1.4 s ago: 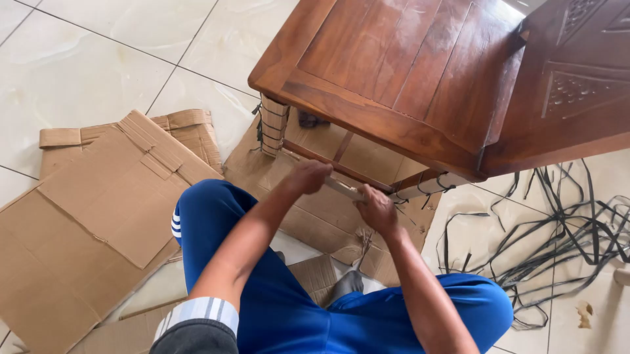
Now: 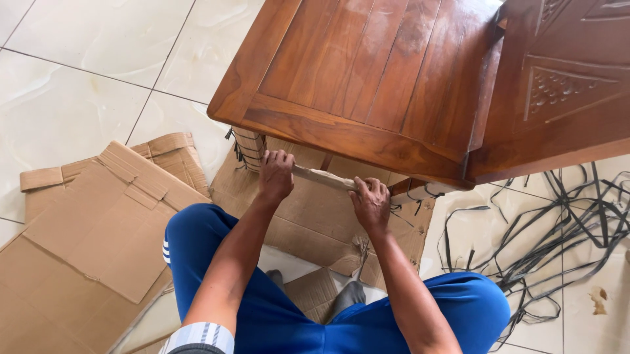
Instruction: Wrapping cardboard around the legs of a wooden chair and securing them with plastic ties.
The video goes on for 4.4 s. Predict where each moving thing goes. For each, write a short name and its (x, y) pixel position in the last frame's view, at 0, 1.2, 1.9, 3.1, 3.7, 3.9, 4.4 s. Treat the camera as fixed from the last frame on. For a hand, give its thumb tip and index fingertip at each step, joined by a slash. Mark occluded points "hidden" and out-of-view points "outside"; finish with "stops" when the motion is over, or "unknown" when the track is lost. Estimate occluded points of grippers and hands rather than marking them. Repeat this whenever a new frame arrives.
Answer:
left hand: (286, 172)/(290, 166) (302, 180)/(296, 173) (304, 187)/(308, 177) (337, 205)/(337, 174) (374, 257)/(377, 255) (379, 262)/(381, 262) (381, 261)/(384, 260)
right hand: (350, 193)/(355, 180) (351, 195)/(354, 180) (344, 189)/(353, 184) (375, 217)/(381, 210) (386, 269)/(390, 265) (414, 272)/(420, 272) (442, 282)/(448, 277)

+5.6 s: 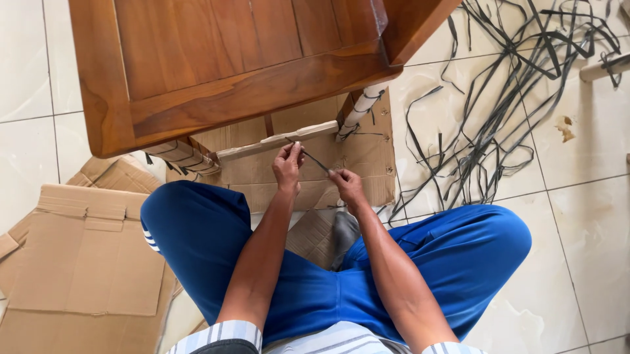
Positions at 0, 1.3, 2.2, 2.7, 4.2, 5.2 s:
black plastic tie: (317, 161) (335, 153) (322, 163) (326, 158) (332, 150) (332, 146)
left hand: (297, 144)/(297, 144) (343, 176)/(337, 169) (312, 145)/(310, 144) (311, 140)/(310, 139) (322, 148)/(319, 138) (324, 149)/(328, 138)
right hand: (330, 172)/(330, 175) (343, 159)/(343, 160) (332, 177)/(331, 177) (338, 169)/(339, 173) (334, 129)/(332, 142) (336, 133)/(336, 138)

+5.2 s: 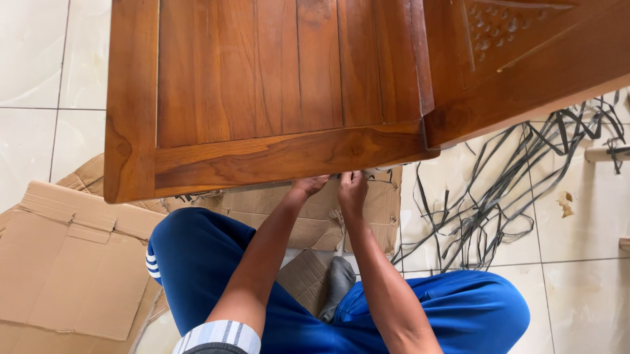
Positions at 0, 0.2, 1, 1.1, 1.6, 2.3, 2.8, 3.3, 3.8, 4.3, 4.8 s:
left hand: (328, 174)/(334, 164) (327, 174)/(334, 165) (331, 176)/(330, 165) (331, 175)/(330, 163) (330, 177)/(327, 169) (340, 169)/(327, 172) (338, 171)/(325, 173) (341, 175)/(338, 173) (341, 178)/(342, 174) (338, 183)/(341, 180) (338, 183)/(339, 181)
right hand: (346, 169)/(344, 172) (342, 162)/(344, 166) (343, 162)/(338, 165) (348, 168)/(342, 173) (335, 186)/(342, 182) (328, 184)/(330, 183) (334, 187)/(331, 189) (336, 191)/(334, 192) (340, 190)/(341, 192) (347, 186)/(345, 194) (347, 182)/(339, 190)

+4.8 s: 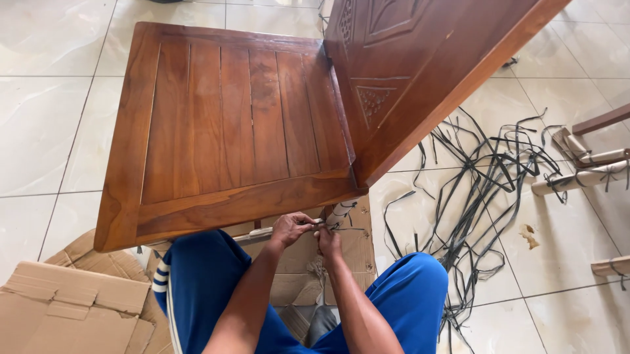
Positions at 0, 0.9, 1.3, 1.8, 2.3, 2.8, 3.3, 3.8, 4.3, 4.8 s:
left hand: (312, 228)/(313, 226) (312, 225)/(313, 223) (313, 223)/(314, 221) (314, 220)/(317, 219) (315, 225)/(316, 222) (317, 223)/(317, 219) (310, 225)/(317, 218) (314, 220)/(315, 218) (318, 216)/(311, 221) (311, 218)/(315, 216)
right hand: (321, 227)/(315, 236) (326, 225)/(317, 226) (315, 229)/(313, 228) (311, 227)/(312, 229) (312, 230)/(312, 231) (314, 228)/(313, 229) (317, 222)/(318, 224) (317, 221)/(317, 223) (312, 225)/(313, 222) (314, 223)/(309, 225)

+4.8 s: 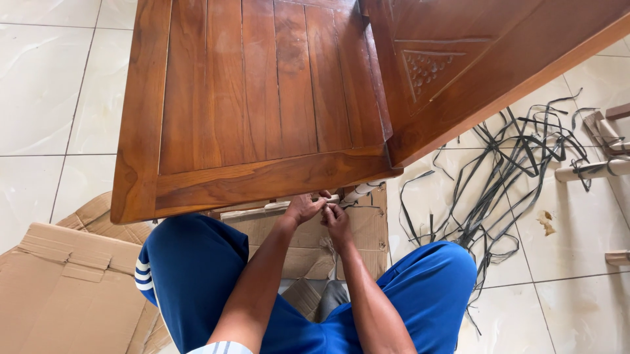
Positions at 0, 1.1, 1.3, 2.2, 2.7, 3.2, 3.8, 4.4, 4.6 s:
right hand: (328, 207)/(323, 208) (327, 207)/(326, 205) (327, 207)/(326, 208) (333, 202)/(335, 206) (333, 202)/(335, 201) (332, 202)/(335, 202) (330, 202)/(329, 200) stops

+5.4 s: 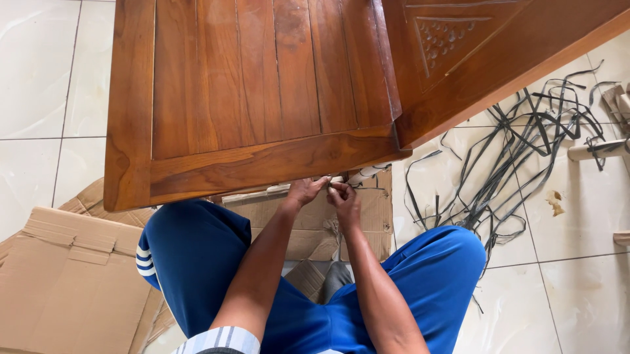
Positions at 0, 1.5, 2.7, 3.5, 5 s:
left hand: (323, 187)/(319, 177) (310, 163)/(310, 168) (332, 242)/(331, 241) (272, 256)/(271, 254) (355, 270)/(354, 264)
right hand: (331, 188)/(333, 185) (337, 207)/(340, 203) (340, 233)/(339, 231) (279, 242)/(279, 241) (359, 260)/(355, 258)

